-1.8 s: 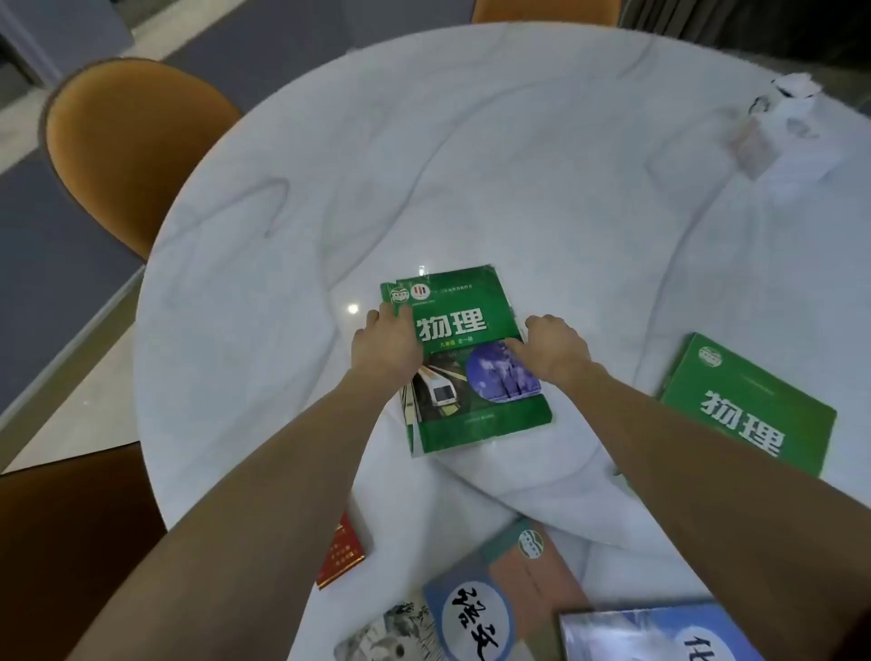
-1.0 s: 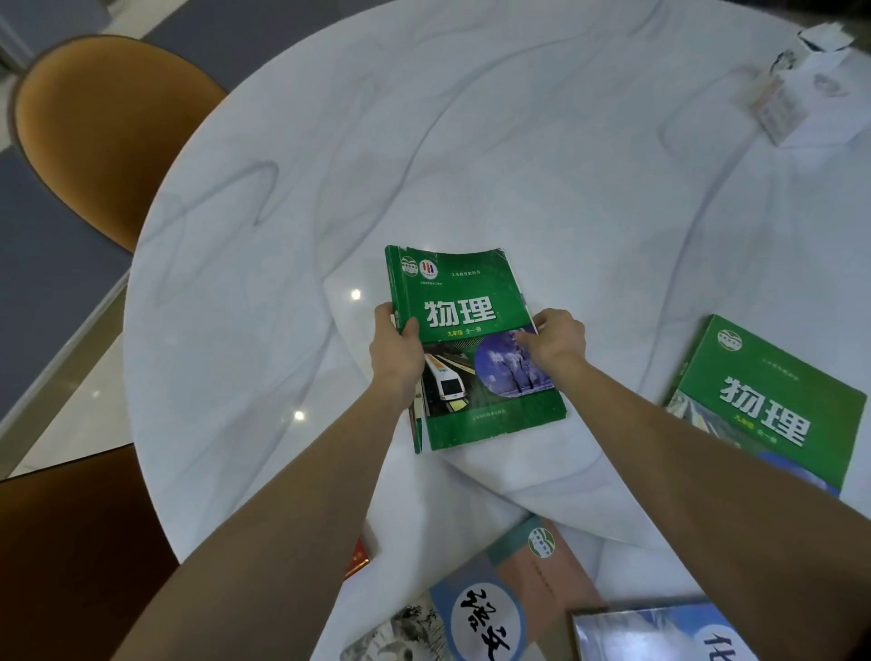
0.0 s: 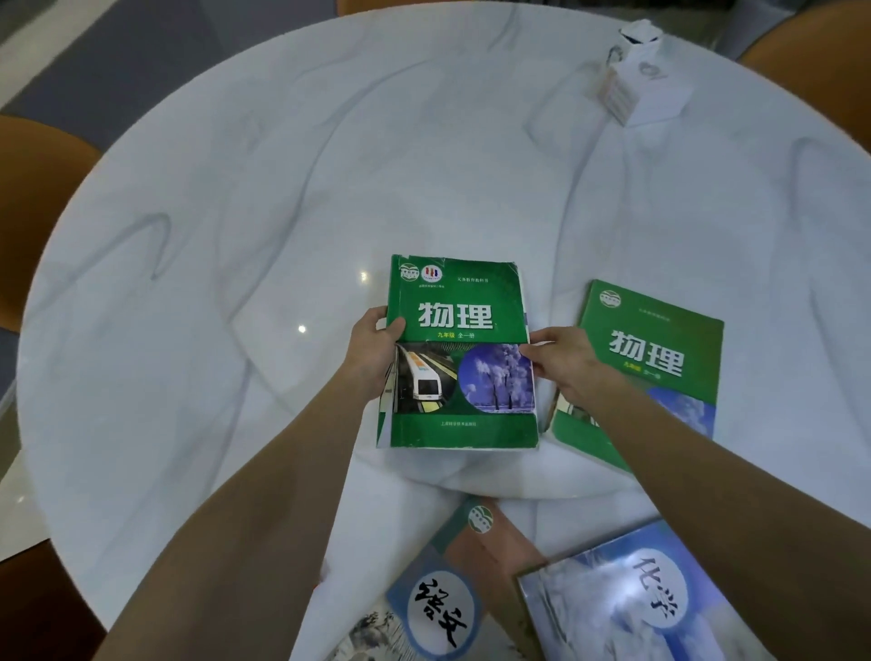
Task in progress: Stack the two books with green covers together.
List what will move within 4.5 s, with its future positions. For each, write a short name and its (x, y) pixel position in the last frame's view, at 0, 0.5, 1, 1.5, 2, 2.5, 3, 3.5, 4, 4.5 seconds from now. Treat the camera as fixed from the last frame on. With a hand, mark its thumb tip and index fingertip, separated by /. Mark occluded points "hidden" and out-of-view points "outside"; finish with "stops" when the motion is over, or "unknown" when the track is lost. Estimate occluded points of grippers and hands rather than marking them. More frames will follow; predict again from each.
lighter green physics textbook: (641, 382) (641, 382) (641, 382) (646, 384) (651, 384) (654, 367) (506, 341) (461, 358) (464, 363) (463, 365)
left hand: (401, 323)/(400, 313) (402, 338)/(397, 326) (550, 340)/(542, 329) (592, 369)/(586, 343) (605, 362)/(591, 345) (585, 349)/(571, 320) (440, 337)/(430, 317) (401, 355)/(400, 346) (407, 362)/(390, 363) (471, 376)/(459, 358)
right hand: (520, 354)/(524, 347) (543, 354)/(535, 365) (625, 359)/(630, 357) (695, 401)/(720, 398) (695, 404)/(715, 402) (710, 384)/(719, 371) (568, 343)/(572, 324) (526, 359)/(521, 354) (528, 364)/(526, 367) (564, 390)/(574, 380)

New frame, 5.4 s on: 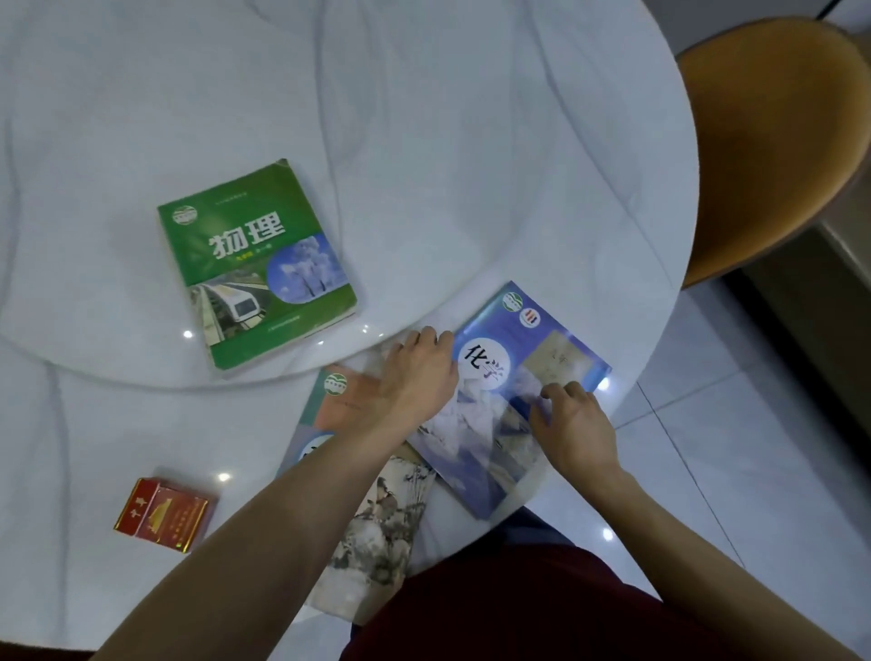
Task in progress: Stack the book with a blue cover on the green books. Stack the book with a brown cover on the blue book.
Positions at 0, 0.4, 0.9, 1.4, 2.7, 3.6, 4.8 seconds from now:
blue chemistry textbook: (490, 399) (498, 398) (499, 389) (430, 335) (251, 253) (227, 257) (227, 257)
brown Chinese language textbook: (362, 493) (362, 493) (362, 493) (362, 493) (362, 493) (362, 493) (368, 470)
left hand: (453, 358)/(442, 343) (459, 352)/(454, 342) (449, 356)/(461, 329) (358, 326)/(356, 302) (195, 286)/(196, 291) (192, 319)/(199, 324) (303, 461)/(283, 457)
right hand: (540, 405)/(547, 407) (542, 423)/(566, 417) (559, 411)/(573, 395) (492, 323)/(501, 299) (315, 222)/(323, 220) (353, 282)/(366, 285) (415, 502)/(426, 502)

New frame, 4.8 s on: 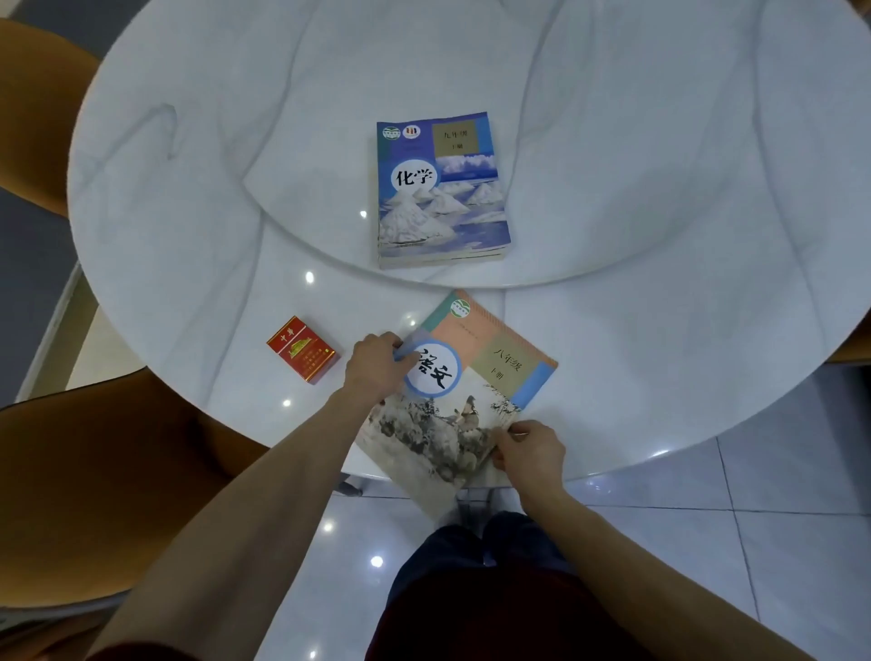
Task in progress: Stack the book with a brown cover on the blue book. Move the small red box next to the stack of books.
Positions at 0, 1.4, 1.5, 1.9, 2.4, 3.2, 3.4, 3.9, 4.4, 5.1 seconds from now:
brown Chinese language textbook: (449, 401) (480, 290) (474, 275) (440, 205) (439, 182) (445, 192) (445, 189) (439, 187) stops
left hand: (414, 354)/(397, 348) (405, 275)/(405, 269) (395, 254)/(396, 251) (370, 183)/(370, 185) (377, 161)/(377, 164) (392, 182)/(381, 189) (390, 183)/(382, 191) (374, 191)/(370, 194) (299, 230)/(295, 222) (331, 362)/(291, 326)
right hand: (492, 428)/(499, 436) (562, 278)/(553, 274) (554, 257)/(544, 254) (504, 183)/(499, 187) (488, 162)/(488, 168) (504, 175)/(500, 184) (500, 173)/(499, 179) (495, 165)/(497, 174) (378, 181)/(386, 183) (313, 332)/(320, 324)

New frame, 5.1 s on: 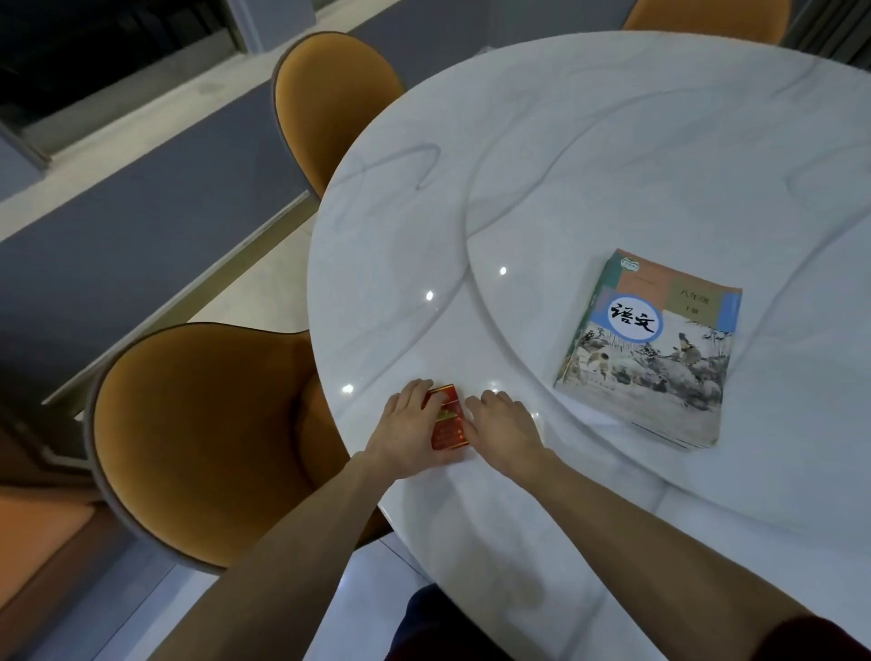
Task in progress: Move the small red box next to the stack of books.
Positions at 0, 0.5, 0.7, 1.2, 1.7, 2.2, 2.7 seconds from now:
small red box: (445, 417) (460, 404) (495, 385) (643, 386) outside outside outside
left hand: (468, 454)/(446, 393) (477, 435)/(463, 379) (506, 420)/(499, 358) (648, 431)/(663, 359) outside outside outside
right hand: (466, 414)/(471, 405) (473, 406)/(473, 393) (507, 391)/(508, 377) (673, 402)/(667, 382) outside outside outside

